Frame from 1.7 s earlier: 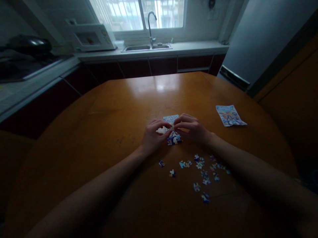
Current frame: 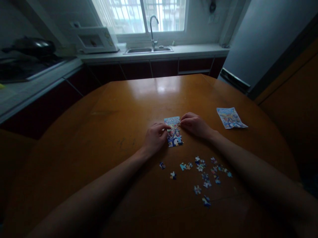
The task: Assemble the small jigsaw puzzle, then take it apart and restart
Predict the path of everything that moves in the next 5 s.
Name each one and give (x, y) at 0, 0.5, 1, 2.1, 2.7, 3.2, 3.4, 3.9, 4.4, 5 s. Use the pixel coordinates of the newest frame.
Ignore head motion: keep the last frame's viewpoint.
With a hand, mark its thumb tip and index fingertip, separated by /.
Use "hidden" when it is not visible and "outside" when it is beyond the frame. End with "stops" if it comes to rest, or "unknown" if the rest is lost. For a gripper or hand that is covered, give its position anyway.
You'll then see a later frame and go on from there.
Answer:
right hand: (181, 124)/(181, 127) (181, 124)/(180, 128) (181, 125)/(180, 128) (182, 124)/(178, 129) (183, 124)/(178, 128) (191, 119)/(182, 118) (190, 119)/(183, 118) (190, 118)/(183, 119) (188, 118)/(183, 120) (197, 161)/(200, 168)

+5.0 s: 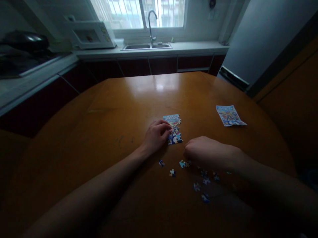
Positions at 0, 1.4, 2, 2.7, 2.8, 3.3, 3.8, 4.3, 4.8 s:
orange and blue puzzle piece: (188, 163) (177, 127) (176, 129) (182, 119) (183, 120) (179, 124) stops
left hand: (170, 129)/(172, 130) (175, 132)/(174, 128) (175, 133)/(174, 131) (170, 128)/(173, 128) (171, 130)/(174, 130) (172, 134)/(178, 131) stops
right hand: (196, 158)/(199, 166) (179, 131)/(180, 129) (177, 133)/(177, 130) (185, 121)/(184, 122) (186, 121)/(185, 122) (181, 125)/(180, 127) (180, 125)/(179, 129) (185, 120)/(180, 122) (184, 123)/(179, 125)

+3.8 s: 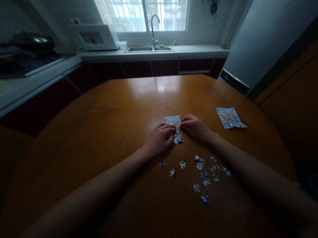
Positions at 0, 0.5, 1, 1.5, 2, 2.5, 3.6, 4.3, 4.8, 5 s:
left hand: (173, 135)/(179, 133) (173, 135)/(179, 132) (172, 135)/(178, 132) (172, 134)/(178, 132) (172, 134)/(178, 132) (172, 134)/(178, 132) (172, 134)/(178, 132) (173, 134)/(178, 132) (178, 139)/(184, 136) (196, 187)/(204, 181)
right hand: (181, 126)/(179, 130) (186, 121)/(181, 123) (184, 124)/(180, 126) (185, 124)/(181, 128) (185, 124)/(181, 127) (185, 124)/(181, 128) (184, 126)/(179, 128) (184, 126)/(179, 129) (186, 122)/(179, 121) (190, 119)/(181, 117)

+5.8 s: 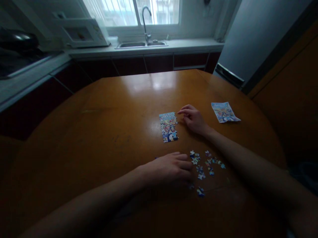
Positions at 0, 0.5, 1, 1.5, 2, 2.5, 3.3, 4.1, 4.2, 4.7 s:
pale purple puzzle piece: (191, 186) (175, 149) (164, 122) (168, 126) (170, 126) (170, 126) (177, 121) (175, 124) stops
left hand: (191, 187)/(192, 183) (190, 191)/(191, 194) (164, 124)/(162, 124) (168, 128)/(166, 128) (169, 130)/(169, 126) (168, 130)/(168, 128) (166, 131)/(171, 129) (169, 135)/(176, 130) stops
right hand: (185, 116)/(178, 116) (185, 116)/(178, 116) (181, 118)/(176, 118) (172, 129)/(169, 129) (174, 127)/(171, 126) (174, 130)/(170, 127) (180, 122)/(178, 123) (178, 126)/(177, 130) (178, 126)/(177, 130) (180, 122)/(177, 125)

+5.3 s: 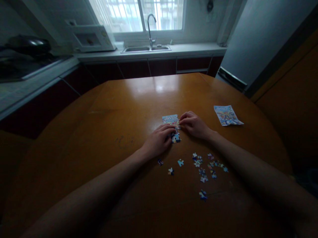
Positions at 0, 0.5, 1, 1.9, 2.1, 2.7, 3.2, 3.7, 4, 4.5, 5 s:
left hand: (171, 137)/(179, 133) (170, 133)/(175, 128) (170, 134)/(175, 129) (171, 134)/(176, 131) (171, 134)/(176, 131) (171, 135)/(176, 132) (170, 132)/(173, 123) (162, 131)/(169, 124) (162, 132)/(170, 127) (163, 133)/(169, 134) (173, 137)/(179, 136)

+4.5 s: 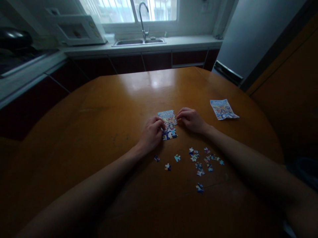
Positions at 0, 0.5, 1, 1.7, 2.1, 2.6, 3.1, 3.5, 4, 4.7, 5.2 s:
blue puzzle piece: (210, 169) (210, 169) (210, 169) (210, 169) (209, 167) (211, 170) (195, 133) (175, 121) (174, 124) (177, 124) (175, 126)
left hand: (159, 129)/(164, 131) (168, 133)/(175, 131) (162, 127)/(166, 128) (163, 127)/(166, 129) (163, 127)/(166, 129) (164, 128)/(167, 130) (166, 130)/(171, 130) (167, 133)/(175, 130) (167, 132)/(174, 130) (168, 133)/(176, 128) (169, 134)/(175, 127)
right hand: (181, 118)/(177, 122) (181, 118)/(177, 122) (184, 114)/(180, 118) (208, 159)/(207, 161) (213, 167)/(213, 169) (217, 170)/(214, 171) (198, 134)/(196, 135) (177, 121)/(175, 122) (176, 123)/(173, 125) (178, 122)/(177, 123) (180, 126)/(175, 128)

